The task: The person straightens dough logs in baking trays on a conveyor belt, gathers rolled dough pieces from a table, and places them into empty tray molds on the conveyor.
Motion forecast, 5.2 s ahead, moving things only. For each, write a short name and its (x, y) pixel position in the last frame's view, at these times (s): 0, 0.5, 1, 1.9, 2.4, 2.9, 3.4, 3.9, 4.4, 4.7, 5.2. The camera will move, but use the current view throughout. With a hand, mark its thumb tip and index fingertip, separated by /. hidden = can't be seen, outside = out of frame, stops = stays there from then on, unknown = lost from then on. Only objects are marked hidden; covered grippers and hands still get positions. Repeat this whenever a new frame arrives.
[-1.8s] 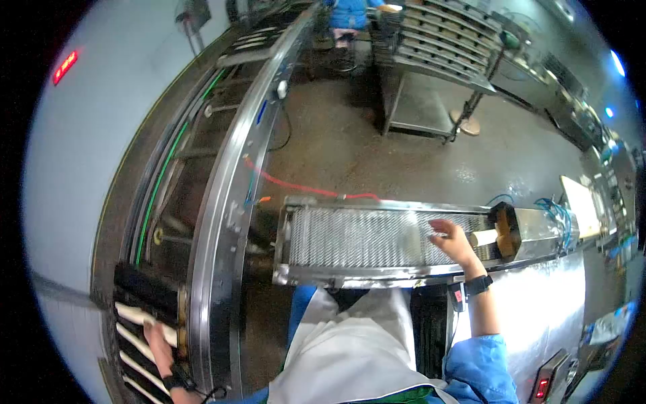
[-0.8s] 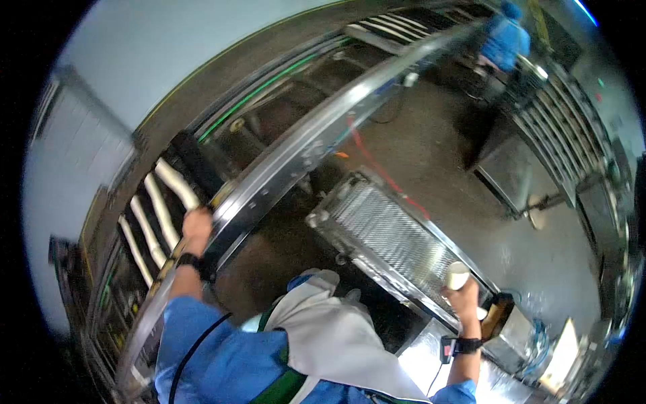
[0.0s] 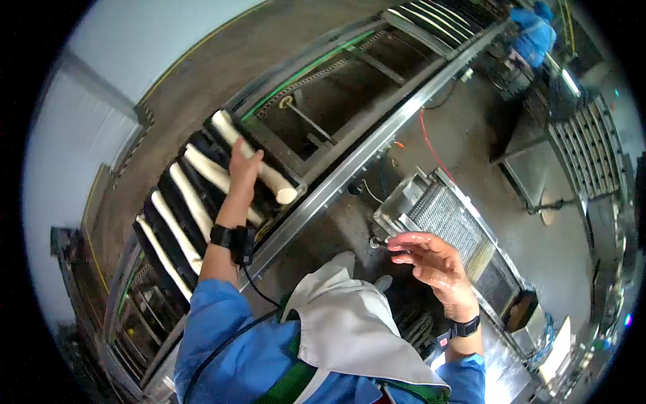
pale dough log: (252, 159) (230, 172) hidden hidden hidden hidden hidden hidden hidden hidden hidden
pale dough log: hidden (517, 303) (517, 303) (514, 295) (508, 284) (472, 380) (473, 378) (469, 367) (471, 373) (466, 386) (466, 386)
pale dough log: hidden hidden hidden hidden outside outside (478, 382) (483, 378) (481, 378) (474, 387) (474, 387)
pale dough log: hidden hidden hidden hidden hidden (538, 376) (538, 376) (538, 376) (527, 327) (526, 363) (484, 381)
left hand: (260, 151)/(238, 139) (239, 193)/(232, 174) (243, 179)/(236, 163) (496, 282)/(511, 274) (501, 277)/(503, 270) (490, 359)/(487, 367) (480, 363)/(492, 361) (482, 333)/(494, 340) (492, 285)/(505, 278) (487, 331)/(490, 327) (487, 341)/(501, 337)
right hand: (414, 273)/(403, 239) (438, 267)/(436, 249) (466, 328)/(467, 314) (457, 381)/(454, 374) (455, 369)/(453, 364) (455, 371)/(463, 372) (451, 393)/(464, 396) (442, 383)/(449, 386) (440, 388)/(455, 391) (458, 369)/(474, 372) (432, 384)/(442, 385)

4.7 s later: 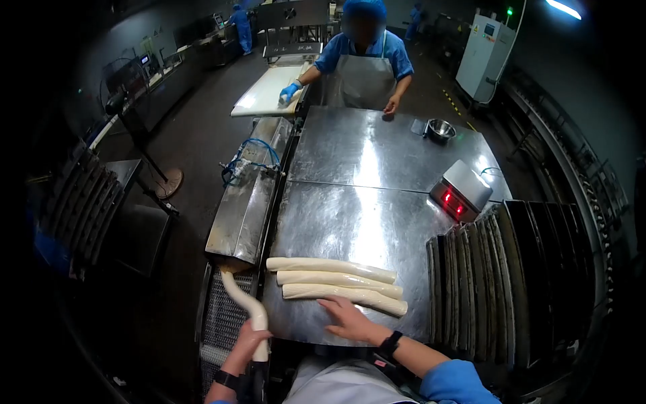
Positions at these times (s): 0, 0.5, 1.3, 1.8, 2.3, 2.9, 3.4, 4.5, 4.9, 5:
pale dough log: (343, 294) (343, 294) (341, 304) (319, 273) (329, 283) (322, 273) (308, 308) hidden hidden hidden
pale dough log: (338, 280) (338, 280) (337, 290) (319, 260) (333, 270) (316, 259) (319, 279) hidden hidden hidden
pale dough log: (331, 267) (331, 267) (331, 267) (309, 244) (327, 253) (319, 243) (311, 279) hidden hidden hidden
pale dough log: (252, 308) (319, 309) (332, 317) (312, 289) (327, 299) (315, 289) (302, 314) hidden hidden hidden
pale dough log: hidden (355, 69) (355, 69) (316, 234) (329, 240) (314, 231) (314, 248) hidden hidden hidden
left hand: (267, 335)/(263, 324) (278, 320)/(264, 292) (304, 329)/(308, 287) (234, 292)/(217, 280) (274, 305)/(259, 284) (309, 297)/(297, 287) (334, 328)/(333, 315) unknown
right hand: (329, 327)/(322, 300) (365, 326)/(362, 310) (354, 325)/(357, 285) (331, 272)/(347, 237) (381, 289)/(398, 268) (359, 264)/(369, 243) (353, 277)/(350, 283) outside unknown

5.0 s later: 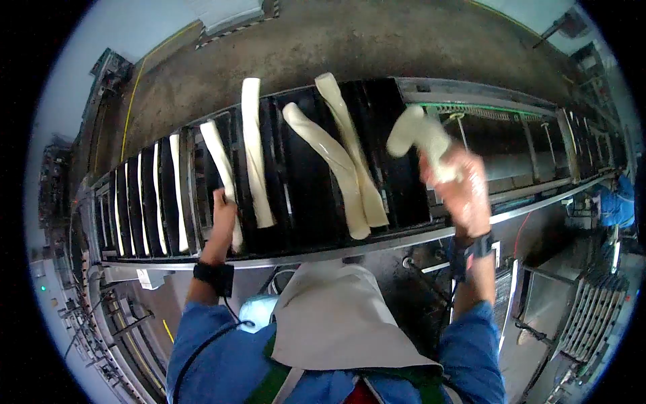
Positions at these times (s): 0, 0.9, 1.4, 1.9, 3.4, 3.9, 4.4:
pale dough log: (338, 162) (338, 162) (337, 180) (286, 187) hidden hidden hidden
pale dough log: (225, 179) (337, 176) (337, 176) (337, 176) hidden hidden hidden
pale dough log: (426, 136) (430, 156) (404, 147) (363, 164) hidden hidden hidden
left hand: (233, 203)/(230, 189) (357, 193)/(373, 161) (334, 184)/(346, 183) (304, 156)/(316, 130) (504, 320)/(504, 325) (436, 383)/(431, 390) (426, 393)/(426, 402)
right hand: (449, 157)/(433, 142) (452, 204)/(442, 198) (417, 215)/(423, 180) (438, 245)/(443, 219) (390, 388)/(391, 396) (390, 401)/outside outside

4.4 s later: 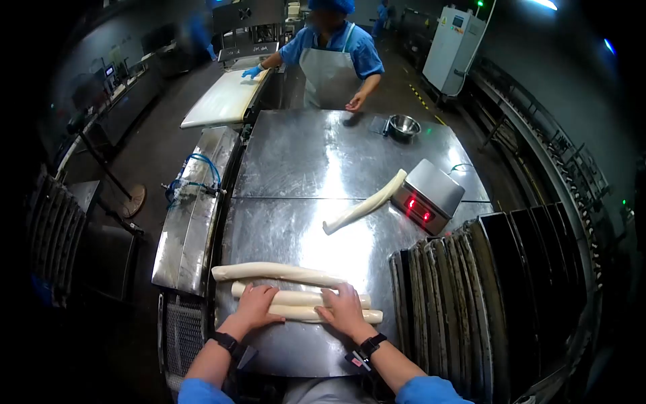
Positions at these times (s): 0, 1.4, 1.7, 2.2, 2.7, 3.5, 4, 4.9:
pale dough log: (308, 314) (291, 305) (296, 348) (290, 328) (287, 329) (289, 342) (277, 344) (256, 372)
pale dough log: (301, 298) (293, 292) (298, 333) (293, 313) (285, 315) (280, 325) (280, 331) (257, 358)
pale dough log: (281, 272) (289, 276) (293, 315) (292, 290) (285, 301) (270, 309) (270, 316) (260, 338)
pale dough log: hidden (292, 68) (292, 68) (292, 68) (292, 68) (269, 287) (267, 302) (245, 327)
left hand: (278, 312)/(276, 283) (266, 273)/(260, 257) (274, 346)/(276, 325) (252, 300)/(257, 286) (271, 337)/(264, 295) (256, 358)/(237, 342) (276, 361)/(258, 351) (290, 373)/(286, 366)
right hand: (316, 308)/(322, 285) (304, 284)/(315, 267) (305, 352)/(311, 326) (320, 297)/(317, 289) (293, 336)/(302, 294) (300, 292)/(304, 270) (312, 305)/(309, 303) (283, 351)/(279, 333)

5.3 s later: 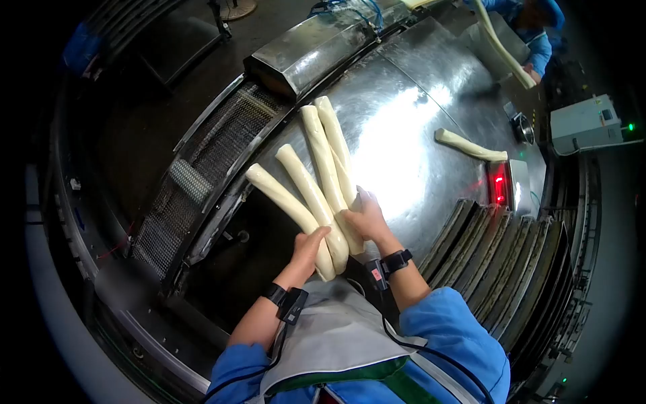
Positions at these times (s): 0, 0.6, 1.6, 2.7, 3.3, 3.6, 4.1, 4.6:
pale dough log: (298, 213) (305, 225) (111, 381) (117, 387) (127, 372) (119, 373) (104, 367) outside
pale dough log: (316, 202) (312, 195) (104, 361) (111, 362) (106, 347) stops
pale dough log: (328, 177) (327, 180) (82, 322) (101, 329) (100, 323) stops
pale dough log: (340, 157) (337, 166) (71, 298) (88, 293) stops
pale dough log: (500, 45) (345, 156) hidden (63, 317) (71, 291) (71, 283) (73, 279) (80, 334)
left hand: (328, 228)/(328, 227) (317, 218)/(317, 212) (103, 377)/(100, 363) (104, 364)/(111, 371) (120, 371)/(123, 377) (116, 367)/(115, 375) (109, 361)/(104, 366) outside
right hand: (345, 212)/(356, 186) (357, 192)/(353, 188) (68, 326)/(64, 325) (106, 359)/(101, 353) (73, 277)/(72, 271) (75, 272)/(77, 267) (80, 259)/(79, 261) (87, 318)/(87, 316)

